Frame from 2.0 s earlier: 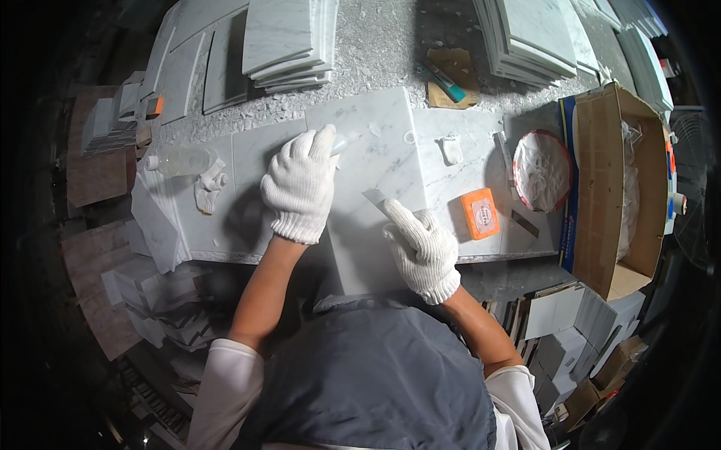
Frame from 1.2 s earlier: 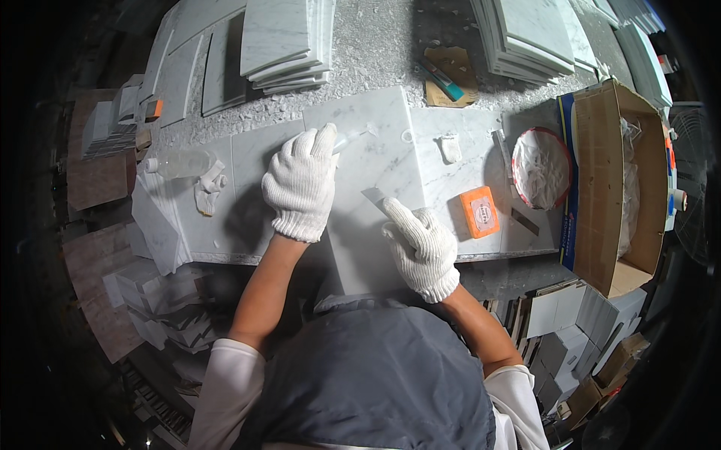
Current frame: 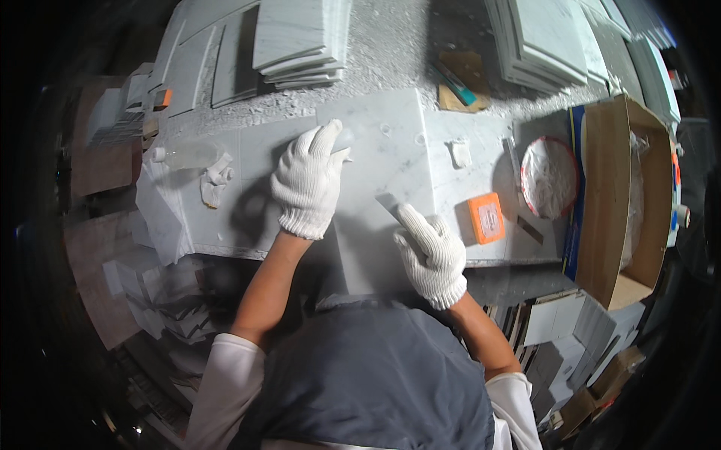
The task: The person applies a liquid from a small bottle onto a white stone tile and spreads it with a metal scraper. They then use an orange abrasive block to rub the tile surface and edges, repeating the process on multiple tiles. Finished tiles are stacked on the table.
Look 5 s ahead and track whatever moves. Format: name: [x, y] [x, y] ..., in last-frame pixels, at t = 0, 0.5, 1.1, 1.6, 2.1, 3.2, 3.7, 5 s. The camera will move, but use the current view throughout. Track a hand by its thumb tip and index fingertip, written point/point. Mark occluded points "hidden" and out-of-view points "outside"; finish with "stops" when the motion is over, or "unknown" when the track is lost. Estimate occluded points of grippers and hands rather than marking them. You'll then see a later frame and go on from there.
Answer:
small translucent squeeze bottle: [341, 138] [309, 150] [391, 186] [375, 169] [371, 167] [310, 169] [315, 168] [323, 168]
flat metal scraper blade: [392, 206] [410, 256] [512, 227] [537, 211] [544, 215] [530, 195] [445, 187] [388, 171]
left hand: [337, 152]/[331, 124] [320, 159]/[303, 136] [393, 193]/[384, 166] [389, 180]/[371, 158] [383, 172]/[368, 154] [315, 179]/[311, 156] [322, 176]/[312, 159] [331, 178]/[319, 160]
right hand: [401, 238]/[398, 207] [414, 280]/[414, 246] [511, 241]/[518, 221] [535, 221]/[547, 204] [542, 225]/[552, 210] [531, 208]/[536, 195] [456, 206]/[457, 182] [401, 197]/[398, 172]

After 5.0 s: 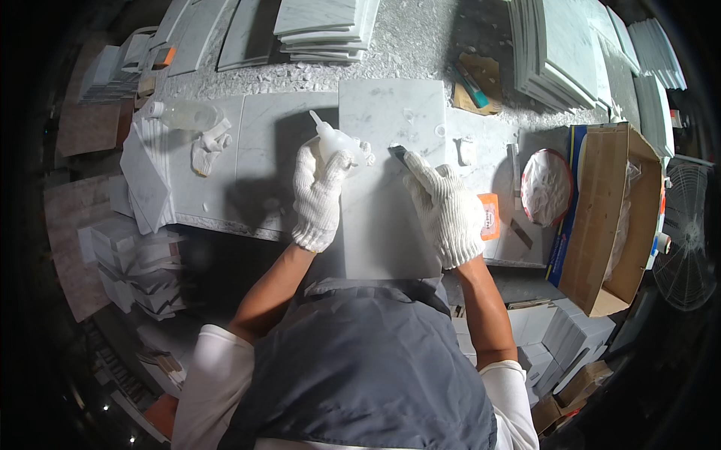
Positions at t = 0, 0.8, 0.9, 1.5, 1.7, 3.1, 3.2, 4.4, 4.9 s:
small translucent squeeze bottle: [337, 144] [334, 152] [336, 151] [362, 156] [363, 155] [370, 154] [370, 154] [366, 154] [274, 150]
flat metal scraper blade: [402, 156] [412, 183] [412, 184] [406, 206] [406, 206] [409, 205] [409, 206] [410, 205] [488, 208]
left hand: [345, 155]/[333, 135] [338, 161]/[322, 131] [337, 162]/[321, 131] [341, 166]/[350, 141] [339, 167]/[351, 141] [344, 165]/[354, 138] [344, 165]/[354, 138] [339, 167]/[351, 135] [276, 153]/[259, 138]
right hand: [411, 184]/[411, 159] [421, 211]/[418, 179] [420, 215]/[419, 181] [406, 234]/[414, 202] [406, 235]/[414, 203] [410, 236]/[418, 203] [410, 236]/[417, 204] [414, 237]/[422, 207] [482, 230]/[497, 207]

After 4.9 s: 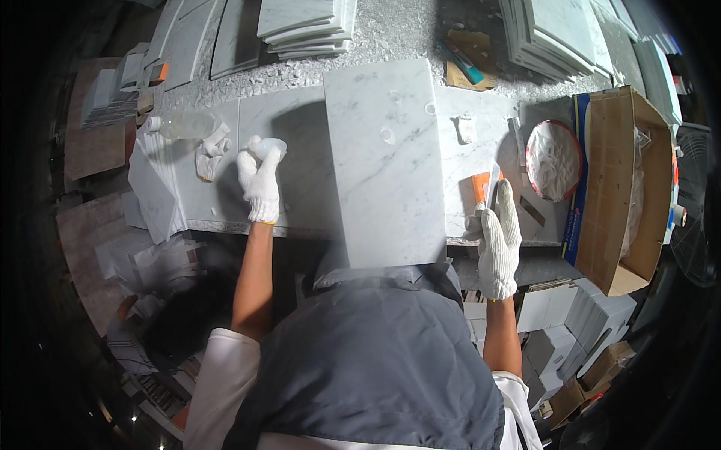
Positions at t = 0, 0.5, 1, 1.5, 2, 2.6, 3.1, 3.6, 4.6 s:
small translucent squeeze bottle: [269, 148] [277, 164] [284, 164] stops
flat metal scraper blade: [492, 186] [487, 182] [489, 179] [494, 172] [495, 174] [466, 104] [420, 90] [419, 91] [418, 101]
left hand: [275, 151]/[257, 138] [287, 163]/[270, 152] [288, 182]/[263, 164] [382, 167]/[357, 110] [423, 129]/[431, 75] [371, 120]/[436, 103] [436, 235]/[441, 210] [433, 234]/[441, 211] [430, 229]/[442, 211]
right hand: [488, 210]/[502, 184] [472, 206]/[476, 182] [479, 202]/[475, 195] [487, 190]/[475, 183] [489, 192]/[476, 190] [479, 129]/[480, 110] [444, 112]/[437, 92] [445, 113]/[435, 94] [437, 125]/[435, 107]

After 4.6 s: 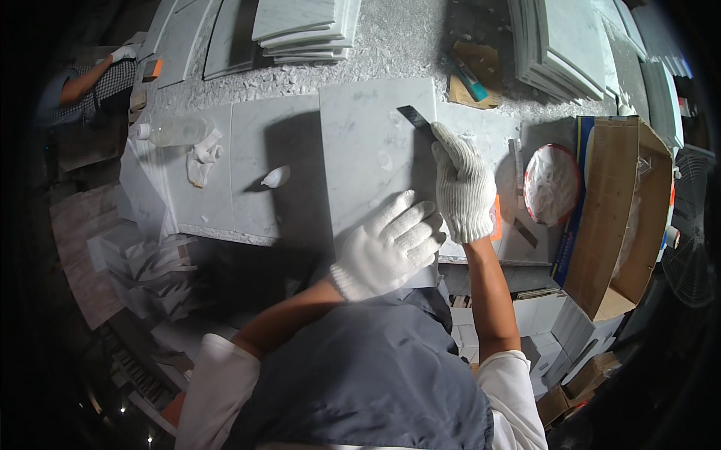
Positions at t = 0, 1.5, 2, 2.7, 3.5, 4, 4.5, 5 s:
flat metal scraper blade: [418, 120] [394, 102] [388, 101] [386, 129] [511, 146] [385, 138] [374, 135] [370, 147]
left hand: [422, 254]/[436, 235] [398, 246]/[397, 223] [399, 246]/[400, 224] [397, 243]/[399, 223] [383, 142]/[406, 121] [371, 210]/[355, 175] [364, 220]/[329, 189] [363, 219]/[328, 187]
right hand: [437, 147]/[435, 128] [422, 124]/[411, 101] [417, 122]/[402, 96] [419, 145]/[401, 119] [497, 164]/[502, 137] [411, 167]/[399, 135] [410, 163]/[385, 134] [411, 174]/[373, 144]

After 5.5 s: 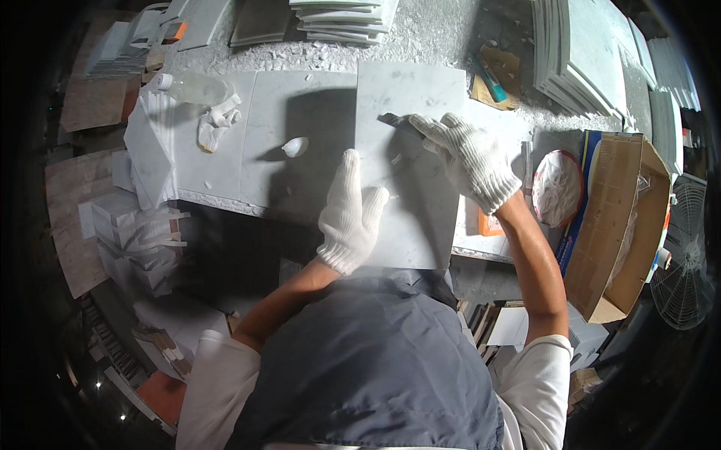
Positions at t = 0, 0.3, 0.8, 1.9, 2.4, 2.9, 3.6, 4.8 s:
flat metal scraper blade: [399, 121] [390, 139] [395, 119] [528, 199] [509, 177] [449, 95] [422, 135] hidden
left hand: [380, 195]/[350, 159] [381, 194]/[348, 156] [381, 192]/[348, 154] [402, 123]/[404, 85] [353, 57]/[333, 20] [430, 263]/[432, 230] [419, 241]/[423, 215] [411, 227]/[422, 212]
right hand: [437, 139]/[415, 117] [440, 151]/[400, 128] [435, 131]/[409, 111] [524, 218]/[520, 198] [507, 204]/[510, 188] [470, 123]/[465, 100] [450, 156]/[438, 134] [474, 163]/[482, 146]

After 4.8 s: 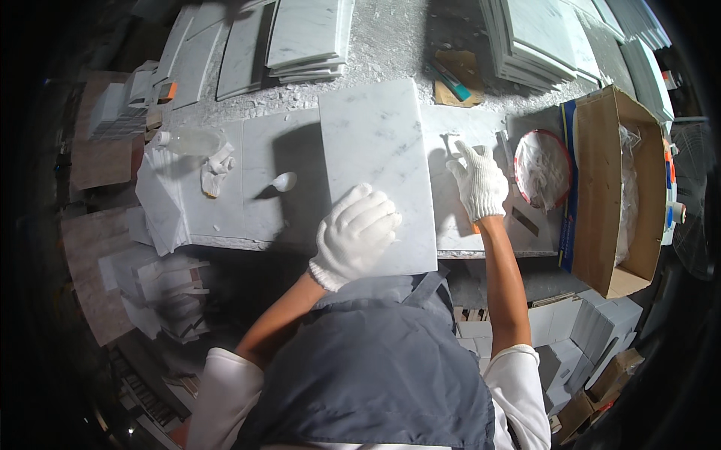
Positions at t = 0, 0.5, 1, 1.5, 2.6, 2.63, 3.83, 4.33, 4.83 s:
small white sanding pad: [453, 144] [460, 141] [470, 127] [387, 122] [385, 116] [385, 130] [392, 140] [388, 113] [387, 117]
left hand: [392, 235]/[399, 218] [393, 233]/[393, 220] [394, 234]/[395, 221] [394, 236]/[403, 217] [338, 232]/[334, 223] [335, 231]/[332, 222] [356, 245]/[352, 218] stops
right hand: [454, 165]/[458, 148] [459, 153]/[463, 137] [473, 144]/[475, 137] [392, 158]/[392, 140] [396, 133]/[392, 122] [397, 133]/[393, 121] [404, 147]/[399, 141] [390, 124]/[399, 117] [398, 142]/[389, 129]

